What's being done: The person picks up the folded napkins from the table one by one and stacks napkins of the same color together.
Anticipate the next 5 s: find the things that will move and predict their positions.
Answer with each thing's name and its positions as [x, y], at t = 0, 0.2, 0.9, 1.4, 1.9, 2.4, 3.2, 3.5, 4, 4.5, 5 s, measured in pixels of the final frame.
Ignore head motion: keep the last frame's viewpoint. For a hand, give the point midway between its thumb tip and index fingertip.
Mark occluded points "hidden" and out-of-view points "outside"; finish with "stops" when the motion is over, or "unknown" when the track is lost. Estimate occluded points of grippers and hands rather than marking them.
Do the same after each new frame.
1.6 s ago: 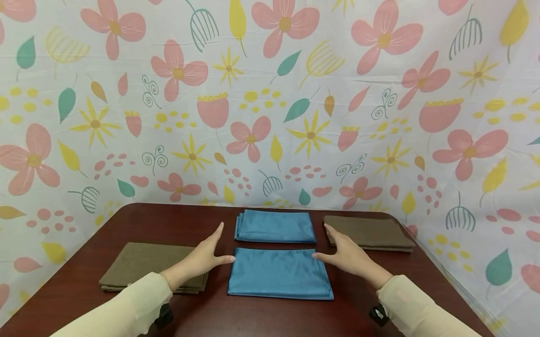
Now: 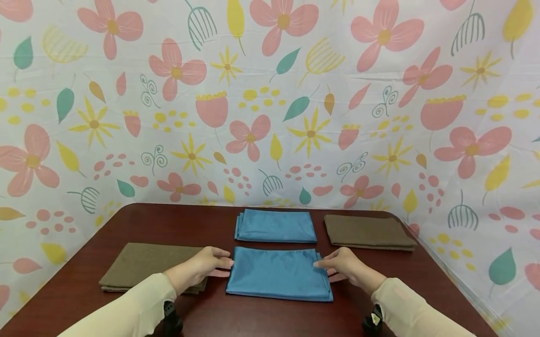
folded blue napkin: [278, 274] [278, 274] [282, 275] [279, 271] [278, 268] [278, 258] [278, 236] [277, 231] [277, 219] [276, 213] [276, 212]
left hand: [239, 259] [241, 261] [245, 264] [243, 262] [243, 259] [244, 249] [244, 229] [242, 223] [244, 212] [245, 207] [246, 207]
right hand: [328, 263] [326, 264] [330, 263] [327, 259] [325, 257] [328, 247] [326, 227] [324, 223] [324, 212] [322, 208] [320, 206]

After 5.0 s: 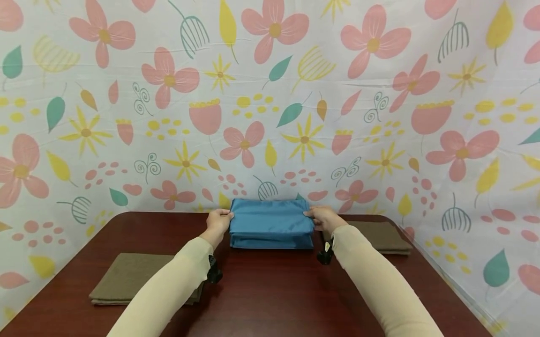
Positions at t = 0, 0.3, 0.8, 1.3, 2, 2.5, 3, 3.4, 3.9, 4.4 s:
folded blue napkin: [272, 218] [271, 221] [270, 227] stops
left hand: [241, 213] [241, 216] [241, 222] [241, 228] [240, 238] [239, 237] [239, 234] [245, 229] [262, 222] [284, 221]
right hand: [315, 211] [314, 215] [311, 220] [310, 224] [317, 235] [318, 235] [324, 231] [334, 229] [344, 226] [365, 217]

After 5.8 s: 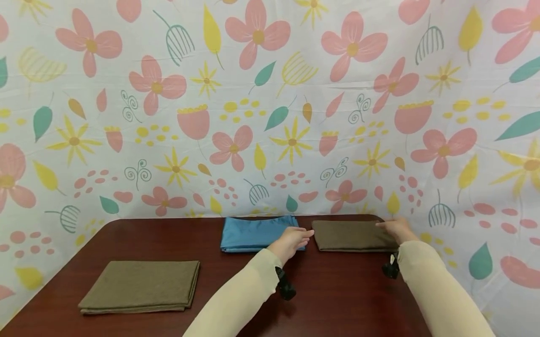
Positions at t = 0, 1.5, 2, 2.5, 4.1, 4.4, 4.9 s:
folded brown napkin: [354, 235] [353, 242] [352, 243] [353, 241] [325, 218] [318, 218] [306, 218]
left hand: [317, 231] [327, 241] [325, 241] [322, 238] [295, 220] [286, 218] [277, 211]

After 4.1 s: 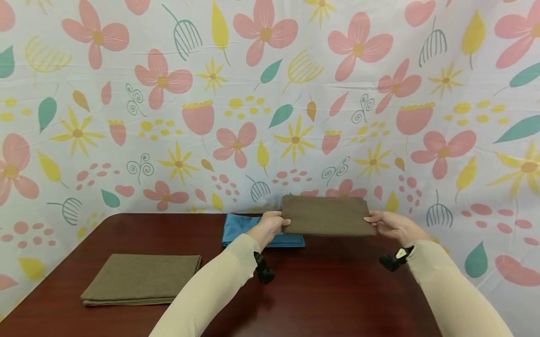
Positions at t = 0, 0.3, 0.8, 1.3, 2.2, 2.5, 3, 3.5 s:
folded brown napkin: [327, 215] [319, 216] [308, 215] [296, 217] [270, 219] [258, 223] [240, 227] [224, 233]
left hand: [296, 217] [288, 215] [278, 208] [269, 211] [238, 213] [226, 218] [210, 221] [193, 226]

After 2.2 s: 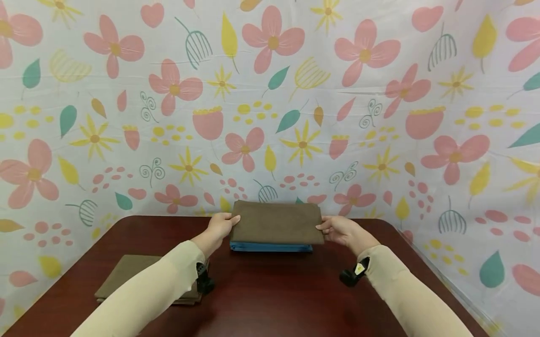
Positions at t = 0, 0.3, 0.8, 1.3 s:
folded brown napkin: [277, 223] [265, 227] [247, 231] [231, 236]
left hand: [246, 217] [233, 221] [218, 224] [201, 229]
right hand: [327, 221] [314, 225] [301, 230] [280, 235]

